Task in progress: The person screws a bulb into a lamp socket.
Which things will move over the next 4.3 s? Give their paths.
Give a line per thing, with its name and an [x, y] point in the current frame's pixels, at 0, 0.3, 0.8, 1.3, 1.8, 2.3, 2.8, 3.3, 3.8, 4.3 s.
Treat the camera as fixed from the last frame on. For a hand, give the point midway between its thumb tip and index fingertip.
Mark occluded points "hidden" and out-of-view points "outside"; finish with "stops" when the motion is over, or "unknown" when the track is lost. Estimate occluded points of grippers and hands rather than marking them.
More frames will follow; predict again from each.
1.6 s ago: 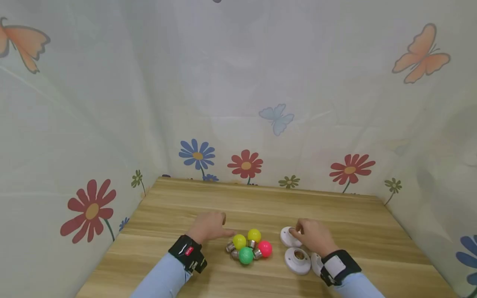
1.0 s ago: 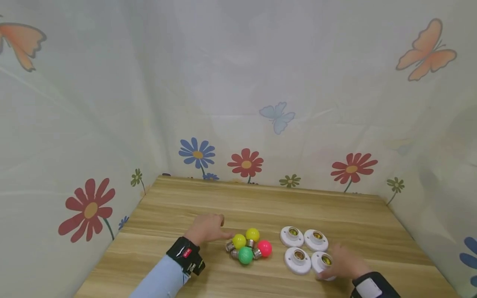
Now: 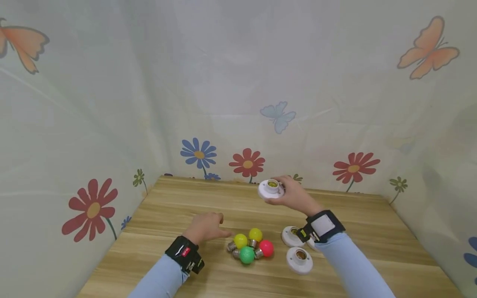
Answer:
white lamp socket: [271, 189] [262, 209] [265, 214] [267, 217] [264, 216] stops
yellow bulb: [240, 241] [240, 241] [241, 241] [240, 227] [262, 194] [263, 207] stops
left hand: [231, 227] [230, 227] [247, 234] [246, 223] [266, 191] [268, 203] stops
right hand: [272, 190] [262, 209] [265, 213] [267, 216] [263, 216] stops

